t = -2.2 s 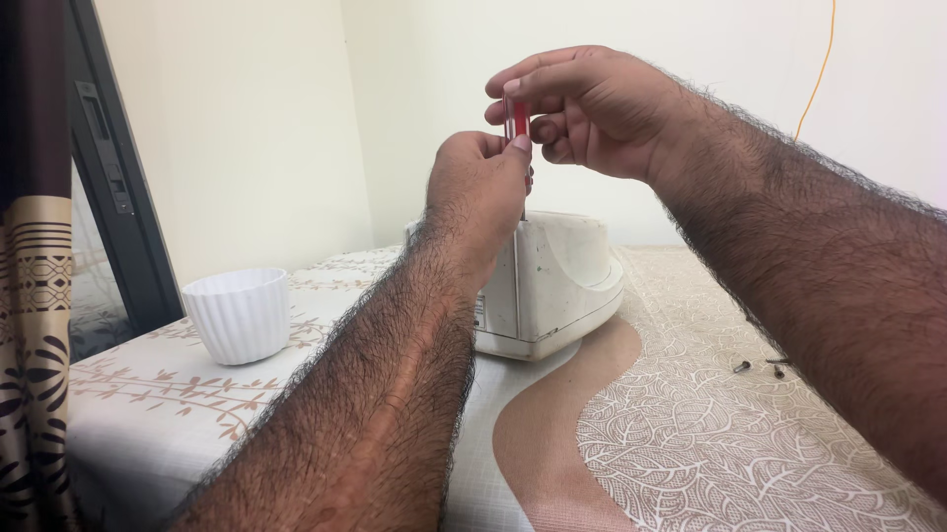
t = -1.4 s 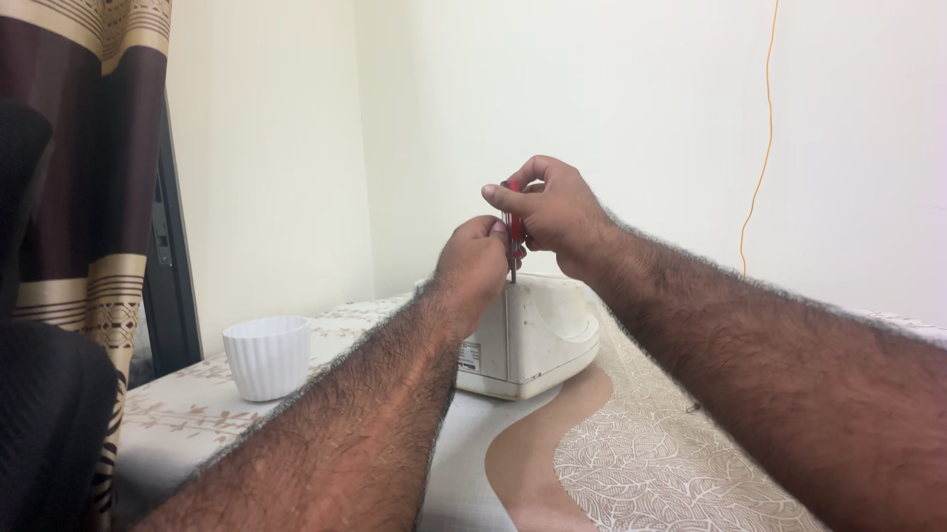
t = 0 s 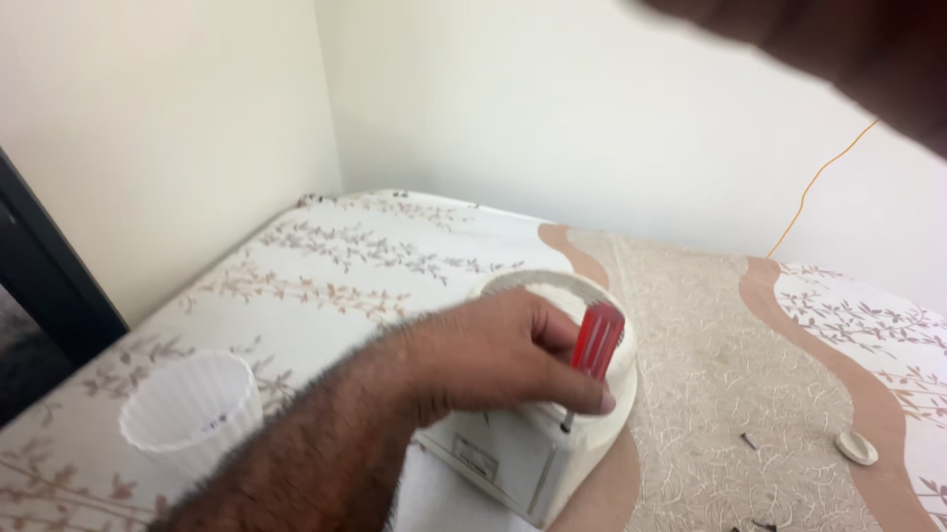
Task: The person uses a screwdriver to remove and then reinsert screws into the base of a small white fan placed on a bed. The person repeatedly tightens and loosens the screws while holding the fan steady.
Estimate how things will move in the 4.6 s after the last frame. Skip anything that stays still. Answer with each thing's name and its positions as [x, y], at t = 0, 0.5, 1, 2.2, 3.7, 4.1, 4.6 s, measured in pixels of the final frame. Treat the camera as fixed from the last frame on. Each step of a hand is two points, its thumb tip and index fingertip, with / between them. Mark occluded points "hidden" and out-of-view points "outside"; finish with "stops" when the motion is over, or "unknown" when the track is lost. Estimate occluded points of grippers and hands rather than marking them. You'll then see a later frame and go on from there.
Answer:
red-handled screwdriver: [592, 355] [586, 362] [572, 368] [549, 377] [471, 310] [480, 298] [500, 316]
small white fan: [545, 402] [545, 402] [545, 402] [508, 371] [551, 333] [541, 295] [537, 263]
left hand: [614, 401]/[601, 397] [596, 403]/[596, 383] [583, 409]/[557, 373] [418, 382]/[387, 304] [462, 328]/[448, 361] [469, 318]/[456, 361] [429, 358]/[425, 352]

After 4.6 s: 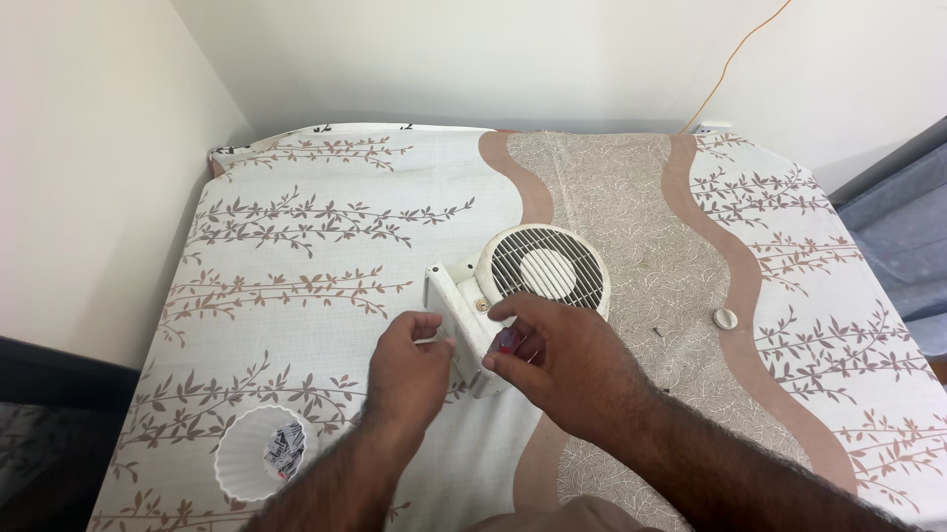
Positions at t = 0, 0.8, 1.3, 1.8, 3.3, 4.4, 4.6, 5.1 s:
red-handled screwdriver: [507, 343] [502, 342] [504, 343] [495, 352] [494, 336] stops
left hand: [448, 346]/[437, 329] [501, 380]/[488, 346] [502, 376]/[482, 365] [489, 369]/[491, 356] [499, 375]/[492, 351] [494, 371]/[491, 347] [495, 377]/[489, 358] [502, 371]/[493, 354]
right hand: [489, 363]/[496, 326] [482, 363]/[494, 346] [471, 352]/[521, 359] [488, 363]/[474, 353] [484, 357]/[510, 352] [487, 355]/[492, 328] [481, 356]/[501, 338] [473, 354]/[515, 344]

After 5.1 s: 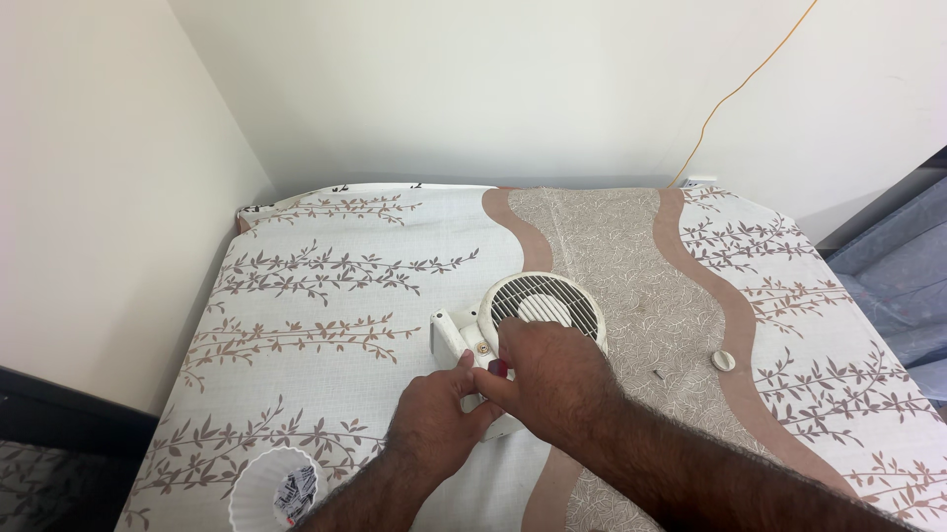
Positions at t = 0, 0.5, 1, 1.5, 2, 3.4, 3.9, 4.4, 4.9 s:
red-handled screwdriver: [497, 368] [499, 374] [496, 374] [495, 376] [493, 375] hidden [486, 393] [486, 385] [485, 381]
left hand: [505, 406]/[497, 391] [502, 414]/[495, 397] [491, 414]/[486, 376] [460, 373]/[443, 358] [467, 374]/[471, 418] [468, 374]/[464, 420] [468, 374]/[455, 401] [468, 369]/[454, 384] [468, 368]/[454, 380]
right hand: [478, 388]/[515, 379] [483, 399]/[510, 387] [472, 396]/[516, 383] [486, 400]/[505, 380] [481, 394]/[511, 382] [473, 392]/[522, 394] [483, 418]/[508, 393] [477, 408]/[504, 393] [473, 404]/[500, 390]

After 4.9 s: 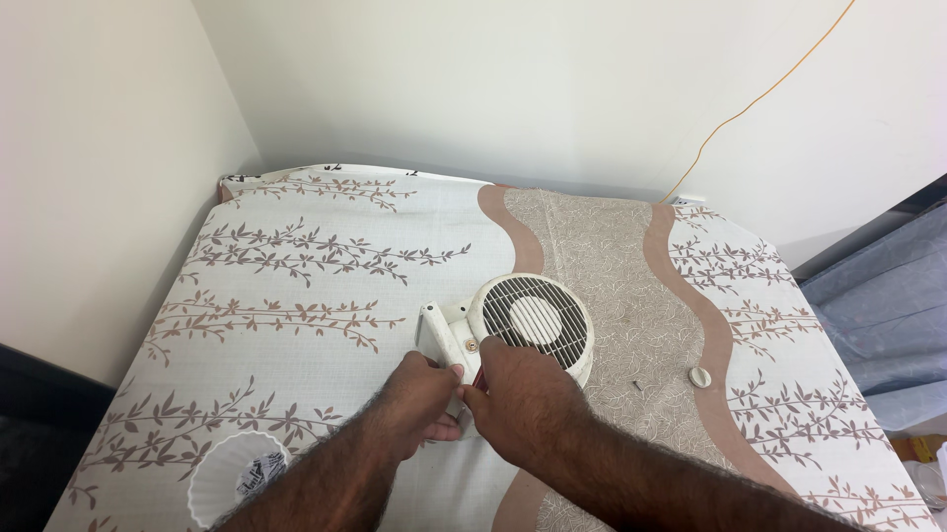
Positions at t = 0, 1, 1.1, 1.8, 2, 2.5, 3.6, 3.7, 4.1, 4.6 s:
red-handled screwdriver: [479, 380] [523, 332] [549, 324] [685, 371] [690, 393] [656, 436] [628, 412] [643, 413] [599, 394] [536, 423]
left hand: [458, 365]/[440, 376] [459, 367]/[435, 377] [457, 368]/[431, 380] [460, 367]/[427, 364] [459, 370]/[414, 357] [459, 368]/[421, 352] [457, 366]/[427, 357] [456, 366]/[428, 358] [460, 366]/[433, 353] [459, 365]/[431, 350]
right hand: [466, 403]/[494, 391] [501, 342]/[522, 342] [554, 320]/[562, 324] [675, 397]/[671, 391] [661, 411]/[666, 405] [620, 448]/[631, 464] [603, 434]/[607, 432] [613, 430]/[616, 425] [575, 412]/[575, 417] [519, 442]/[526, 447]

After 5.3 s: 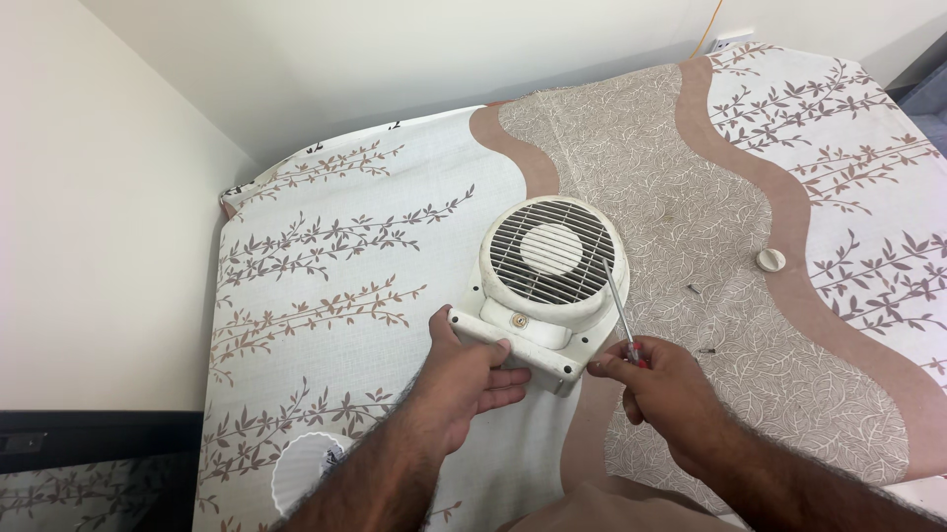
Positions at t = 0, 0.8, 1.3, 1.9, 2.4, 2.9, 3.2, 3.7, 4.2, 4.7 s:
red-handled screwdriver: [627, 338] [660, 275] [523, 334] [511, 348] [522, 331] [537, 311] [533, 286] [512, 310] [506, 337] [517, 338]
small white fan: [543, 287] [548, 283] [529, 288] [525, 289] [523, 293] [522, 297] [527, 296] [524, 292] [537, 271] [537, 271]
left hand: [506, 339]/[452, 309] [546, 388]/[501, 356] [507, 396]/[495, 366] [514, 383]/[498, 361] [505, 386]/[490, 358] [475, 344]/[470, 309] [490, 357]/[491, 333] [499, 375]/[496, 350] [481, 335]/[480, 325] [517, 347]/[504, 345]
right hand: [597, 364]/[598, 375] [631, 305]/[631, 301] [526, 365]/[532, 353] [524, 376]/[531, 361] [534, 365]/[535, 335] [544, 325]/[555, 305] [535, 287]/[536, 257] [508, 324]/[510, 293] [500, 358]/[505, 328] [506, 372]/[511, 341]

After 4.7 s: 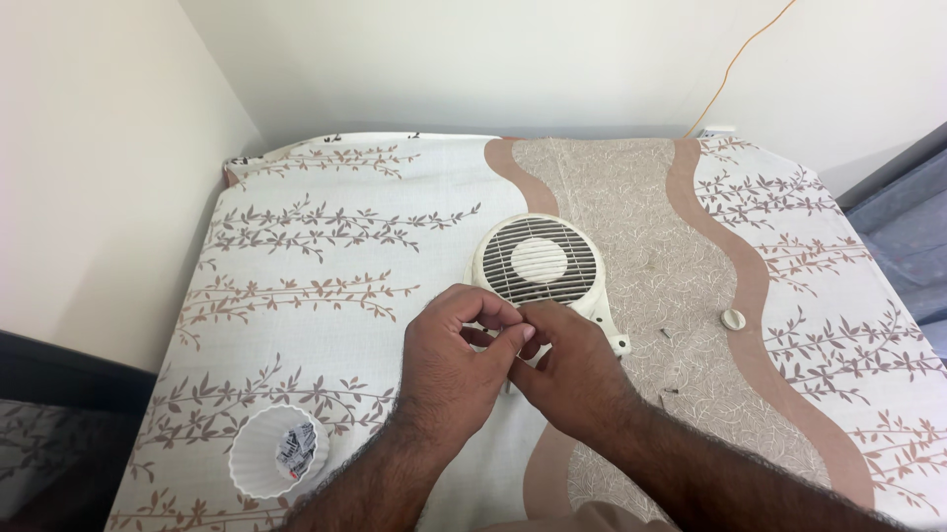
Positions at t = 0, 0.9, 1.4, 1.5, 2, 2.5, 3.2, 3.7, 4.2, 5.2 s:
left hand: [527, 332]/[515, 328] [523, 340]/[530, 307] [519, 335]/[536, 310] [546, 341]/[540, 318] [515, 330]/[536, 306] [525, 327]/[513, 317] [532, 334]/[510, 284] [459, 368]/[447, 335] [510, 375]/[492, 359] [506, 354]/[510, 336]
right hand: [506, 360]/[512, 334] [502, 362]/[504, 326] [506, 356]/[507, 329] [511, 356]/[510, 335] [509, 358]/[510, 343] [504, 361]/[506, 325] [510, 360]/[508, 331] [511, 358]/[509, 315] stops

